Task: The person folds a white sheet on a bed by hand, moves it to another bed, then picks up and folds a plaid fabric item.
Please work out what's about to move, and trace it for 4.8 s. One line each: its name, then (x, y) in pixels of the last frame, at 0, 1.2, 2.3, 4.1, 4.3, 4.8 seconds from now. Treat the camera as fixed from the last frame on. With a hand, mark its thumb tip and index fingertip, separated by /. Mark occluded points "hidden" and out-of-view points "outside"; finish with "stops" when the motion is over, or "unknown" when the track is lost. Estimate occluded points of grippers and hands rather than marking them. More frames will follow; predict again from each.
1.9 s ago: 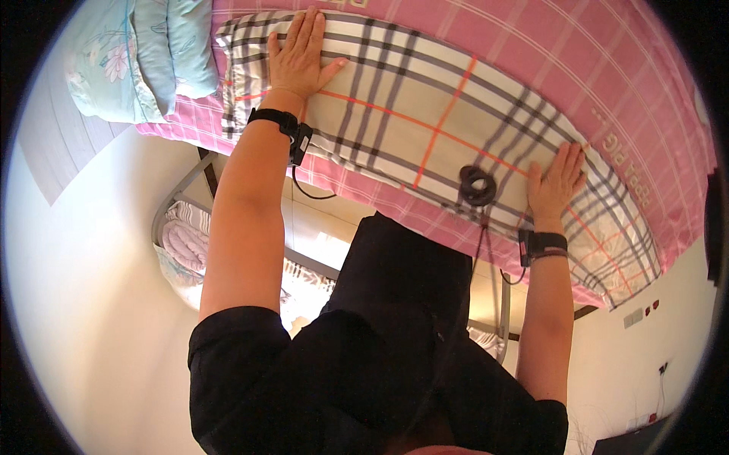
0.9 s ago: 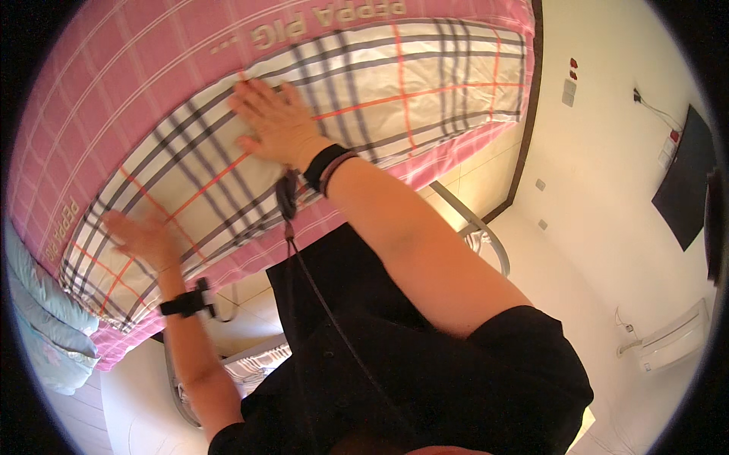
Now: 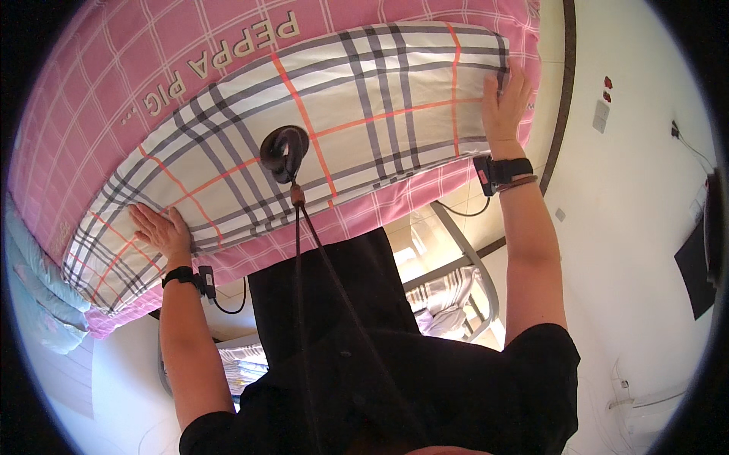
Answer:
beige plaid sheet: (273, 150) (180, 208) (183, 199) (135, 247) (157, 200) (150, 213)
left hand: (171, 206)/(137, 204) (179, 220)/(166, 205) (188, 137)/(194, 140) (153, 307)/(140, 298) (170, 269)/(163, 259) (158, 280)/(144, 273)
right hand: (485, 75)/(506, 60) (295, 254)/(292, 233) (306, 147)/(334, 101) (170, 247)/(176, 213) (154, 221)/(169, 199) (121, 232)/(130, 220)

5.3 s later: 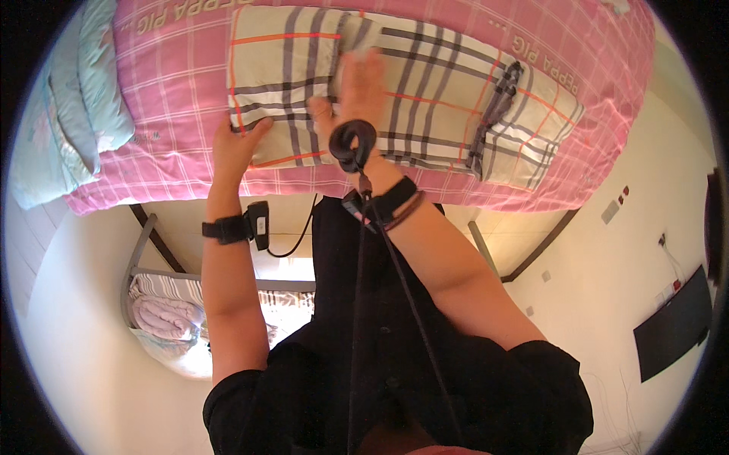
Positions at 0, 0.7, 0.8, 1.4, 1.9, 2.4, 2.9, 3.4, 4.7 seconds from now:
beige plaid sheet: (404, 97) (471, 111) (472, 109) (472, 108) (472, 108) (469, 112) (494, 125) (475, 113) (481, 119)
left hand: (268, 121)/(252, 117) (457, 181)/(467, 155) (449, 164)/(446, 144) (433, 129)/(418, 133) (435, 133)/(411, 129) (432, 128)/(409, 128) (432, 127)/(409, 128) stops
right hand: (315, 98)/(357, 55) (467, 105)/(460, 101) (469, 101)/(460, 100) (430, 80)/(437, 48) (429, 83)/(438, 48) (468, 123)/(515, 113) (588, 197)/(589, 188) (473, 125)/(518, 115) (527, 150)/(548, 129)

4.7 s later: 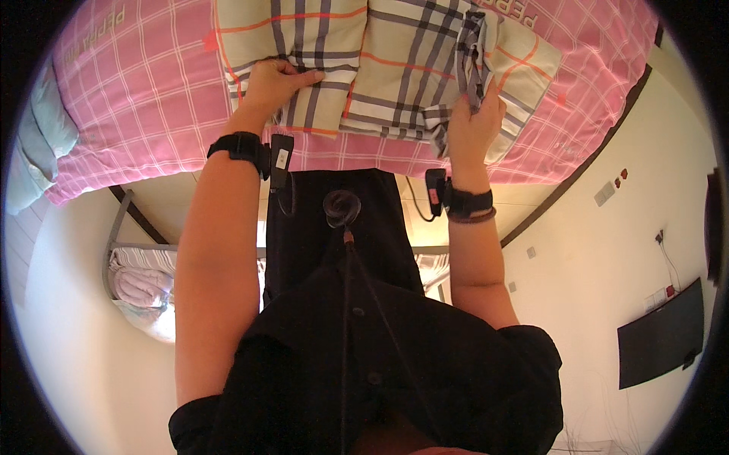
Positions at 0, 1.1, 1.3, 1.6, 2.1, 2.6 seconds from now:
beige plaid sheet: (385, 66) (367, 57) (363, 59) (472, 79) (463, 85) (445, 70)
left hand: (320, 78)/(296, 86) (255, 76)/(236, 63) (249, 94)/(227, 69) (458, 173)/(469, 139) (471, 72)/(448, 19) (451, 69)/(419, 20)
right hand: (456, 100)/(487, 72) (357, 69)/(391, 30) (375, 24)/(402, 1) (512, 123)/(451, 94) (504, 100)/(504, 91) (487, 90)/(496, 88)

